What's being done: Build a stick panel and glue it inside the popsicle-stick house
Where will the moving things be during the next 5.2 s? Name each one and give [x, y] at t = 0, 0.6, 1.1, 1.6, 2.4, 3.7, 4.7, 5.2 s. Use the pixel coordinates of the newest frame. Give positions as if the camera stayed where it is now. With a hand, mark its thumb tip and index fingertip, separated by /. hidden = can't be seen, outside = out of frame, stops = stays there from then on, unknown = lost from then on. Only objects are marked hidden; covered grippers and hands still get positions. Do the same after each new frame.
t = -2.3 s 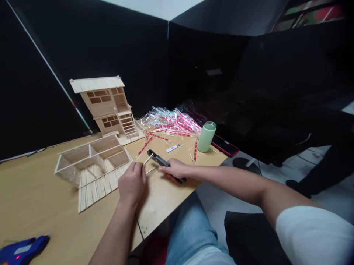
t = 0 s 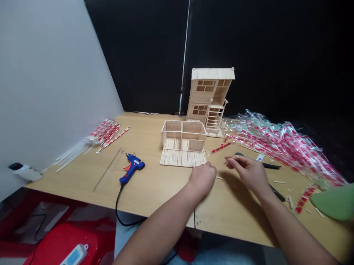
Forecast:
short wooden stick: [228, 160] [167, 143] [166, 143] [166, 143] [166, 144] [201, 185] [218, 159] [213, 164]
short wooden stick: [219, 177] [219, 177] [219, 177] [219, 177] [219, 177] hidden hidden [208, 170]
left hand: [210, 172]/[212, 174] [170, 197]/[173, 198] [173, 198]/[175, 202] [173, 198]/[175, 203] [174, 198]/[175, 202] [201, 192]/[201, 196] [218, 163]/[214, 172] [216, 173]/[211, 182]
right hand: [228, 159]/[225, 163] [164, 144]/[164, 148] [163, 143]/[163, 147] [163, 144]/[163, 148] [162, 144]/[163, 146] [200, 188]/[200, 186] [216, 162]/[213, 157] [213, 165]/[212, 167]

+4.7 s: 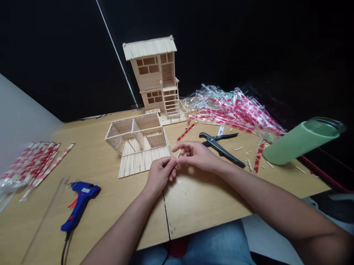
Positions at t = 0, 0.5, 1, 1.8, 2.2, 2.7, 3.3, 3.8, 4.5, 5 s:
short wooden stick: [178, 155] [174, 162] [178, 160] [176, 161] [159, 151] [177, 164] [176, 167] [178, 171] [176, 168] [176, 168]
short wooden stick: hidden [174, 166] [171, 165] [175, 165] [162, 151] [178, 165] [178, 168] [179, 172] [176, 170] [176, 170]
thin wooden stick: hidden hidden hidden hidden hidden hidden hidden hidden [195, 132] [175, 154]
left hand: [179, 159]/[179, 170] [180, 171]/[178, 181] [170, 165]/[172, 168] [180, 170]/[181, 173] [169, 159]/[171, 163] [178, 169]/[178, 175] [173, 169]/[173, 174] [169, 173]/[172, 172] [169, 163]/[174, 167] [172, 165]/[177, 165]
right hand: [175, 160]/[173, 154] [173, 164]/[174, 165] [177, 164]/[178, 164] [174, 165]/[178, 168] [190, 148]/[184, 145] [185, 152]/[183, 150] [187, 149]/[184, 146] [203, 126]/[205, 126] [192, 125]/[194, 127] [173, 155]/[174, 157]

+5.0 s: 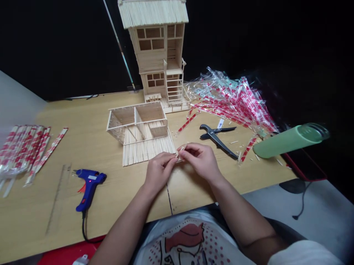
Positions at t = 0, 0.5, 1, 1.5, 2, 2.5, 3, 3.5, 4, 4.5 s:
black cutting pliers: [216, 139] [216, 139] [216, 139] [216, 139] [216, 139] [217, 136] [214, 133] [199, 157] [203, 156] [217, 145]
short wooden stick: [178, 161] [178, 161] [181, 153] [179, 157] [178, 153] [175, 150] [174, 149] [177, 152] [184, 151] [203, 140]
thin wooden stick: [181, 149] [186, 146] [186, 148] [185, 150] [182, 150] [180, 145] [178, 145] [181, 148] [188, 148] [207, 138]
left hand: [176, 159]/[181, 158] [172, 157]/[176, 153] [178, 160]/[181, 163] [176, 163]/[180, 167] [175, 159]/[176, 162] [174, 157]/[173, 161] [171, 156]/[170, 160] [173, 159]/[172, 161] [181, 157]/[177, 160] [199, 144]/[194, 148]
right hand: [180, 151]/[180, 152] [186, 148]/[185, 149] [178, 156]/[179, 155] [181, 151]/[180, 152] [177, 156]/[177, 152] [220, 146]/[218, 128] [221, 140]/[217, 128] [199, 169]/[194, 165] [204, 170]/[200, 169] [212, 156]/[217, 162]

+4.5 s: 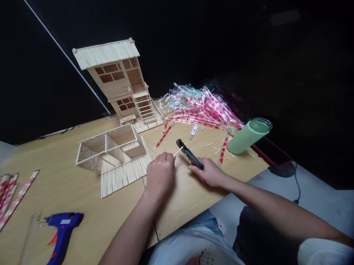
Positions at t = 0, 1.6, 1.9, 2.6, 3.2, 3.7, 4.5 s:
black cutting pliers: [190, 155] hidden [191, 101] [191, 90] [179, 128] [160, 149] [161, 152]
short wooden stick: [176, 153] [162, 169] [166, 173] [165, 177] [160, 164] [153, 163] [157, 167]
thin wooden stick: [179, 151] [162, 167] [167, 170] [165, 176] [157, 180] stops
long wooden stick: hidden hidden hidden hidden [172, 149] [159, 149] [159, 153]
left hand: [173, 158]/[170, 163] [156, 175]/[157, 179] [159, 177]/[160, 182] [159, 180]/[159, 185] [154, 171]/[159, 172] [151, 170]/[158, 171] [157, 175]/[161, 177]

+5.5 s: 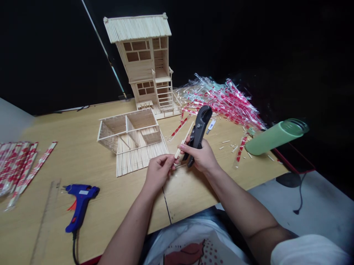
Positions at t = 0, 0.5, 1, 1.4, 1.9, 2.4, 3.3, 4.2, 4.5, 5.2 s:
black cutting pliers: [198, 134] [204, 137] [195, 154] [196, 155] [199, 157] [197, 158] [204, 130] [202, 137] [204, 137] [200, 135]
short wooden stick: [179, 152] [172, 149] [178, 154] [180, 155] [184, 157] [183, 158] [178, 161] [180, 152] [179, 152] [181, 154]
long wooden stick: [185, 139] [180, 136] [187, 143] [188, 146] [191, 149] [189, 151] [182, 162] hidden hidden hidden
left hand: [176, 155]/[178, 162] [168, 157]/[170, 159] [174, 161]/[174, 162] [175, 163]/[174, 164] [179, 164]/[179, 167] [179, 165]/[179, 167] [176, 166]/[174, 170] [178, 157]/[180, 161] [181, 158]/[181, 162] [182, 163]/[183, 162]
right hand: [179, 146]/[186, 142] [197, 139]/[195, 146] [191, 162]/[199, 171] [193, 164]/[200, 169] [196, 166]/[205, 171] [197, 166]/[204, 172] [209, 139]/[211, 136] [182, 150]/[187, 145] stops

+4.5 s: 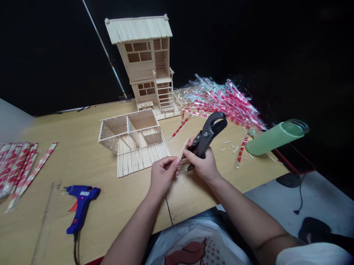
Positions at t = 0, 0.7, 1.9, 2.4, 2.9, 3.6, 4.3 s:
black cutting pliers: [206, 138] [202, 136] [203, 134] [194, 139] [191, 147] [200, 135] [197, 137]
short wooden stick: [181, 152] [182, 155] [180, 152] [188, 162] [189, 161] [179, 155] [181, 152]
wooden stick offcut: [185, 146] [185, 148] [184, 147] [170, 146] [178, 151] [180, 149] [183, 146]
left hand: [183, 159]/[182, 163] [183, 163]/[185, 162] [182, 160]/[181, 164] [173, 155]/[175, 156] [177, 158]/[176, 159] [181, 160]/[181, 163] [179, 162]/[181, 163]
right hand: [184, 150]/[190, 146] [183, 150]/[189, 145] [183, 150]/[189, 145] [184, 154]/[185, 149] [183, 156]/[182, 156] [179, 152]/[186, 148] [181, 152]/[186, 145]

